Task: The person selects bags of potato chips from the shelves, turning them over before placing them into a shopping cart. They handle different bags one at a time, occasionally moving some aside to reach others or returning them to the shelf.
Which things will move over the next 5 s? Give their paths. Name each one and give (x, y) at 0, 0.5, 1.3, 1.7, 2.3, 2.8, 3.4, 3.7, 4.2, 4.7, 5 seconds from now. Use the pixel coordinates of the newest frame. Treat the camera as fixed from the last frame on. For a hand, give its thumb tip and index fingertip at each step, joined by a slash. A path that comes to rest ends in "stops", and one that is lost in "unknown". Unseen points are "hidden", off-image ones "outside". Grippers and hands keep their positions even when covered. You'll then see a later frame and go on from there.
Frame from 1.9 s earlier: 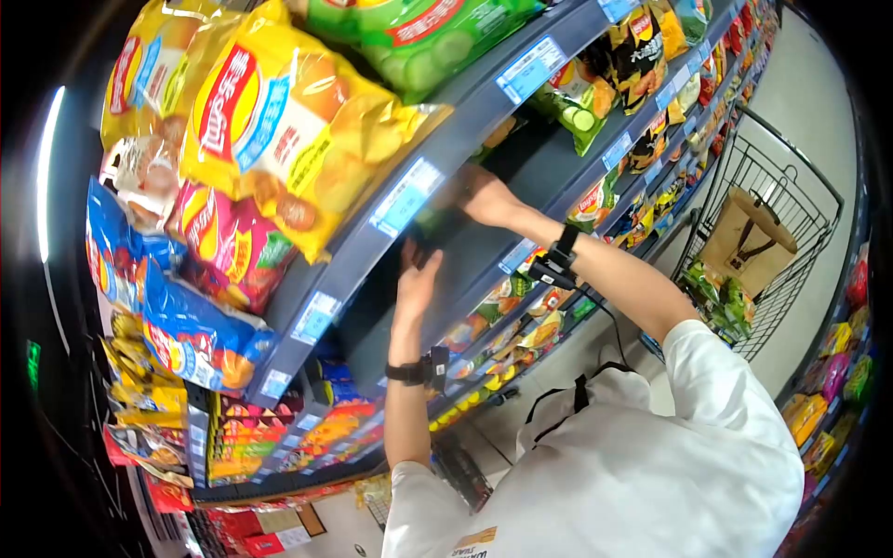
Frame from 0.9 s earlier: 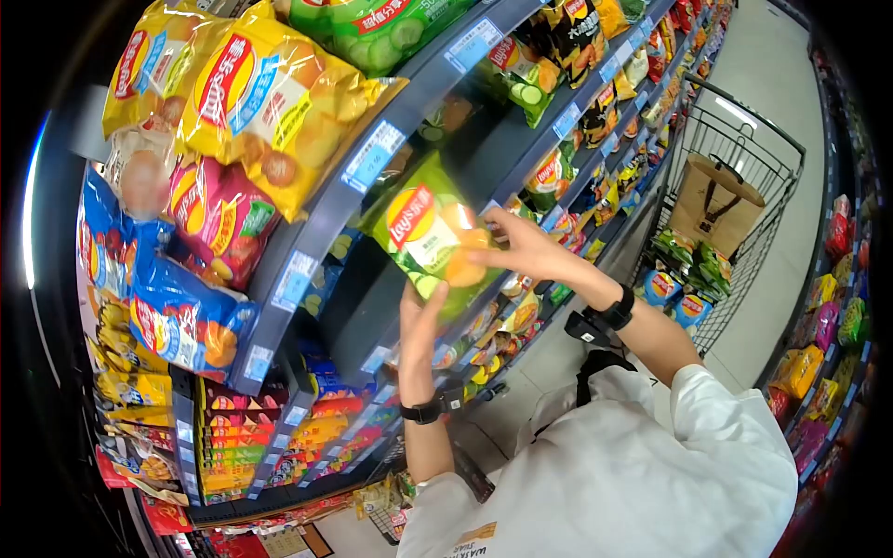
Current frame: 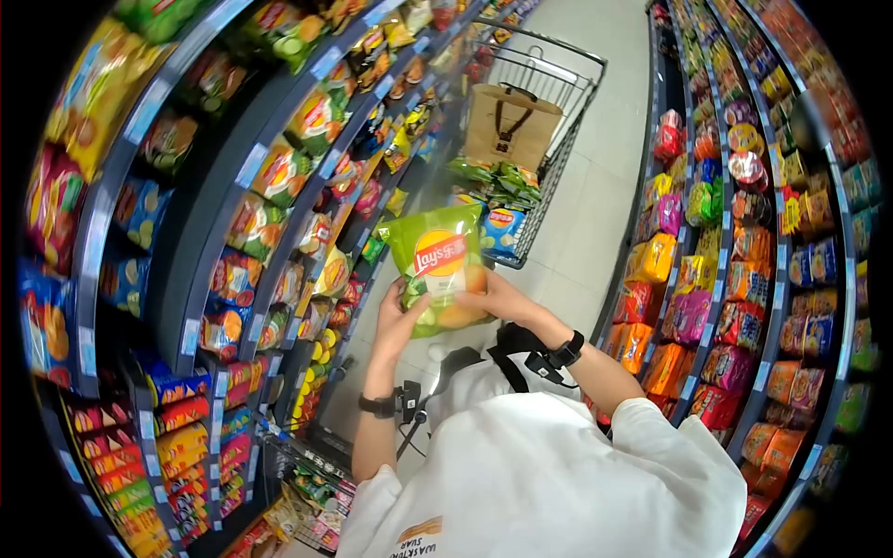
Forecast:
green Lay's cucumber chip bag: (440, 271) (530, 233) (508, 217) (498, 220) (501, 210) stops
left hand: (429, 296)/(413, 274) (520, 254)/(502, 238) (494, 218)/(488, 213) (490, 228)/(478, 218) (487, 224)/(486, 225) (456, 348)/(453, 347) (402, 404)/(400, 401) (382, 407)/(383, 407) (356, 386)/(357, 378) (333, 309)/(334, 300) (334, 301)/(328, 282)
right hand: (458, 295)/(454, 273) (552, 243)/(544, 231) (514, 222)/(517, 225) (506, 240)/(512, 239) (567, 202)/(558, 200) (498, 279)/(486, 278) (432, 342)/(423, 343) (416, 344)/(408, 342) (343, 332)/(333, 336) (362, 210)/(348, 218) (351, 189)/(339, 199)

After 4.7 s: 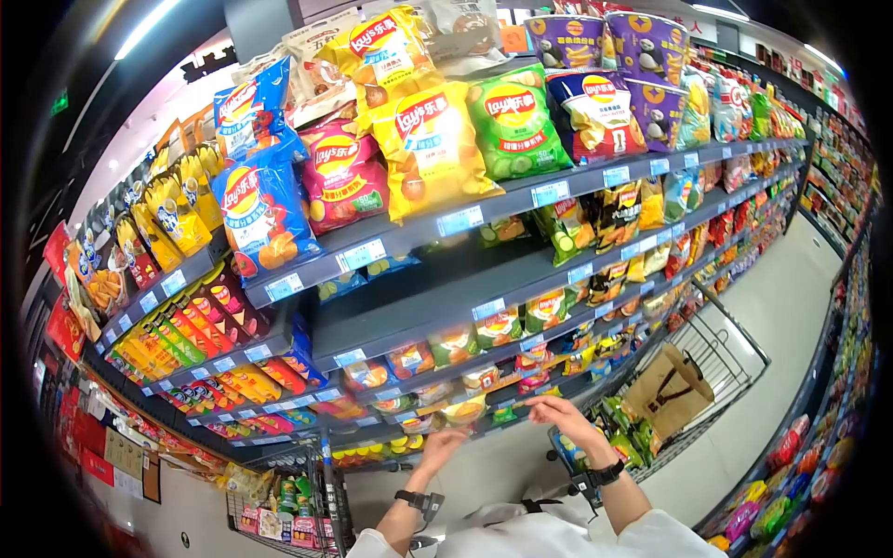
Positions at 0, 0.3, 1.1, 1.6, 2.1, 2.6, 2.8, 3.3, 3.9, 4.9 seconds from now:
wire shopping cart with brown paper bag: (663, 398) (663, 398) (663, 398) (663, 398) (654, 411) (654, 412) (666, 405) (693, 385) (720, 366) (736, 339)
left hand: (461, 440)/(467, 436) (467, 436)/(474, 422) (485, 400)/(492, 392) (515, 416)/(519, 413) (544, 432)/(541, 421) (565, 428)/(560, 430) (583, 422)/(578, 422) (615, 406)/(608, 408) (663, 380)/(653, 382) (662, 329)/(659, 329)
right hand: (541, 407)/(528, 404) (544, 389)/(532, 387) (559, 357)/(547, 355) (586, 411)/(579, 409) (605, 490)/(606, 503) (620, 492)/(614, 501) (636, 484)/(630, 495) (669, 465)/(663, 474) (699, 446)/(697, 453) (715, 400)/(717, 411)

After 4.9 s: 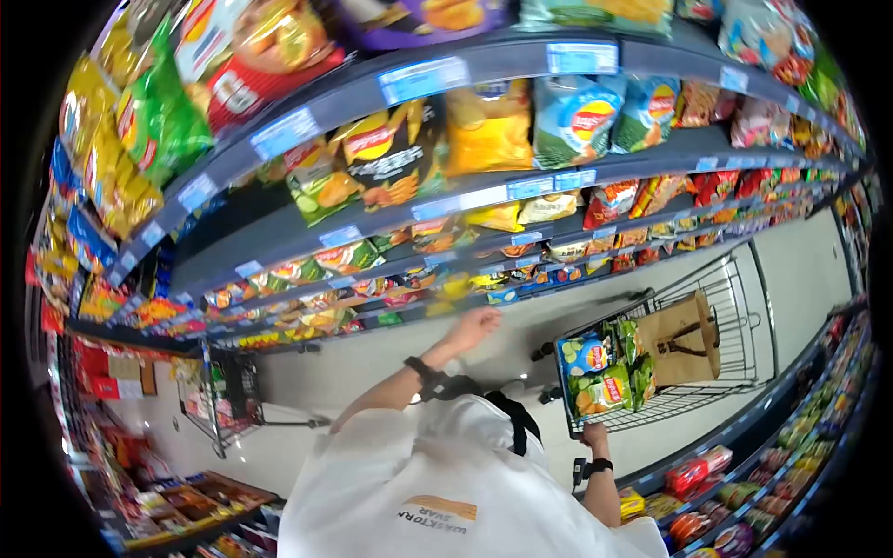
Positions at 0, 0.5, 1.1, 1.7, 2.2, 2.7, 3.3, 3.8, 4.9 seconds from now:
black and yellow Lay's wavy chip bag: (391, 156) (391, 156) (396, 161) (424, 275) (571, 344) (613, 353) (620, 324) (614, 310) hidden
left hand: (497, 323)/(500, 318) (358, 231)/(338, 207) (374, 209)/(349, 183) (396, 266)/(371, 240) (530, 336)/(537, 312) (588, 346)/(587, 334) (586, 338)/(585, 326) (546, 293)/(552, 287) (391, 159)/(347, 138)
right hand: (584, 418)/(581, 431) (457, 245)/(457, 221) (411, 213)/(438, 167) (441, 286)/(448, 255) (549, 377)/(577, 365) (601, 370)/(605, 372) (601, 350)/(607, 348) (558, 291)/(555, 284) (441, 171)/(441, 156)

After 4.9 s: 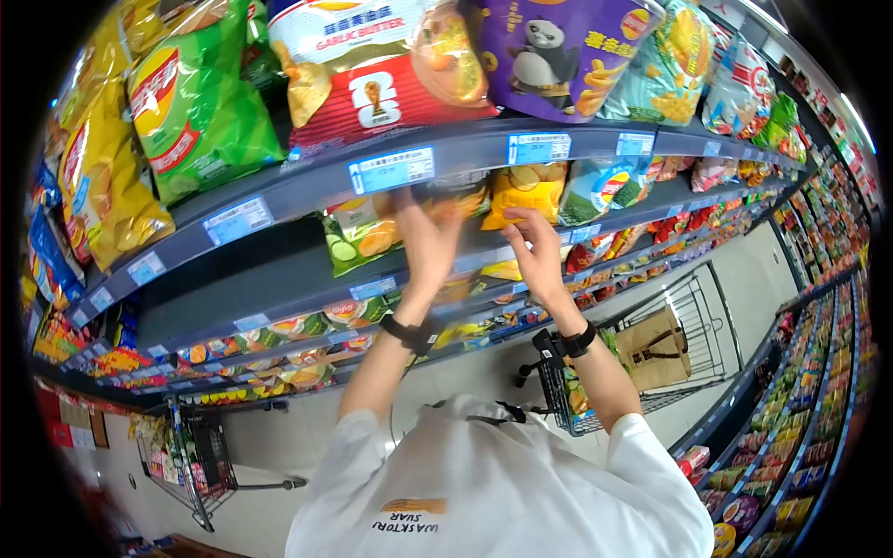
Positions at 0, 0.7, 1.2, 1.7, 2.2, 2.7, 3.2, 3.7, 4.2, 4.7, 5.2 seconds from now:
green Lay's cucumber chip bag: (360, 232) (360, 232) (359, 219) (289, 240) (232, 250) (243, 235) (230, 247) (245, 234) stops
black and yellow Lay's wavy chip bag: (452, 195) (449, 196) (449, 196) (449, 196) (449, 196) (449, 196) (449, 196) (452, 197) (436, 200) (393, 254) (463, 310)
left hand: (458, 211)/(409, 184) (428, 231)/(392, 203) (354, 241)/(328, 240) (291, 271)/(260, 261) (227, 266)/(206, 258) (231, 233)/(222, 228) (227, 241)/(212, 238) (445, 221)/(418, 203) (440, 220)/(422, 218) (401, 298)/(383, 281) (447, 348)/(439, 309)
right hand: (512, 228)/(511, 213) (493, 250)/(487, 236) (397, 273)/(392, 239) (331, 293)/(321, 266) (257, 289)/(255, 256) (251, 274)/(253, 234) (300, 265)/(297, 246) (466, 258)/(461, 247) (508, 269)/(501, 260) (477, 290)/(475, 254) (479, 341)/(489, 309)

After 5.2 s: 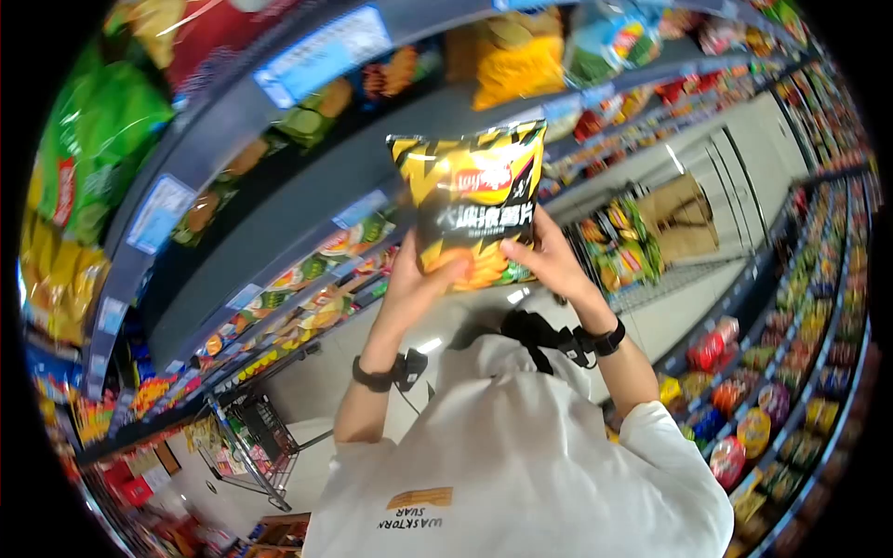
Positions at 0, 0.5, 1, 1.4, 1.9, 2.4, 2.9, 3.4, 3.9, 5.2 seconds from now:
black and yellow Lay's wavy chip bag: (472, 206) (621, 263) (665, 332) (677, 335) (673, 305) (658, 275) (637, 270) (630, 273) stops
left hand: (464, 263)/(443, 216) (611, 312)/(596, 255) (667, 289)/(658, 290) (695, 278)/(687, 284) (681, 293)/(666, 288) (654, 273)/(649, 254) (622, 269)/(618, 263) (636, 304)/(631, 294) (609, 335)/(607, 322) (501, 398)/(501, 389)
right hand: (501, 246)/(504, 202) (634, 289)/(630, 271) (683, 355)/(678, 327) (689, 361)/(688, 339) (685, 319)/(677, 314) (664, 282)/(661, 286) (644, 285)/(640, 286) (643, 304)/(636, 298) (739, 338)/(732, 327) outside

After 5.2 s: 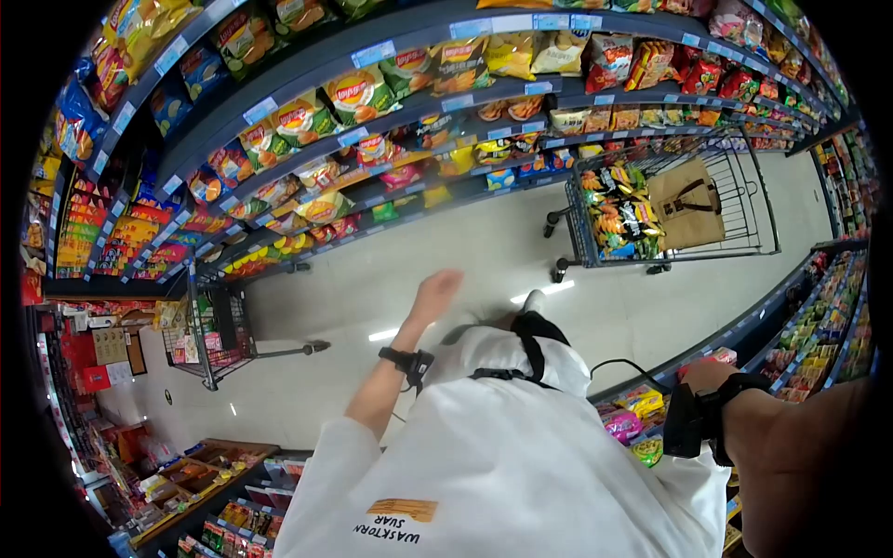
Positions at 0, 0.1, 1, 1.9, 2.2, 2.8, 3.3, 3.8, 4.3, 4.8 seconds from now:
left hand: (456, 284)/(460, 276) (459, 281)/(461, 273) (515, 257)/(516, 249) (503, 240)/(503, 235) (475, 218)/(478, 213) (441, 199)/(445, 193) (438, 161)/(442, 157) (482, 17)/(472, 7) outside (481, 6)/(452, 1)

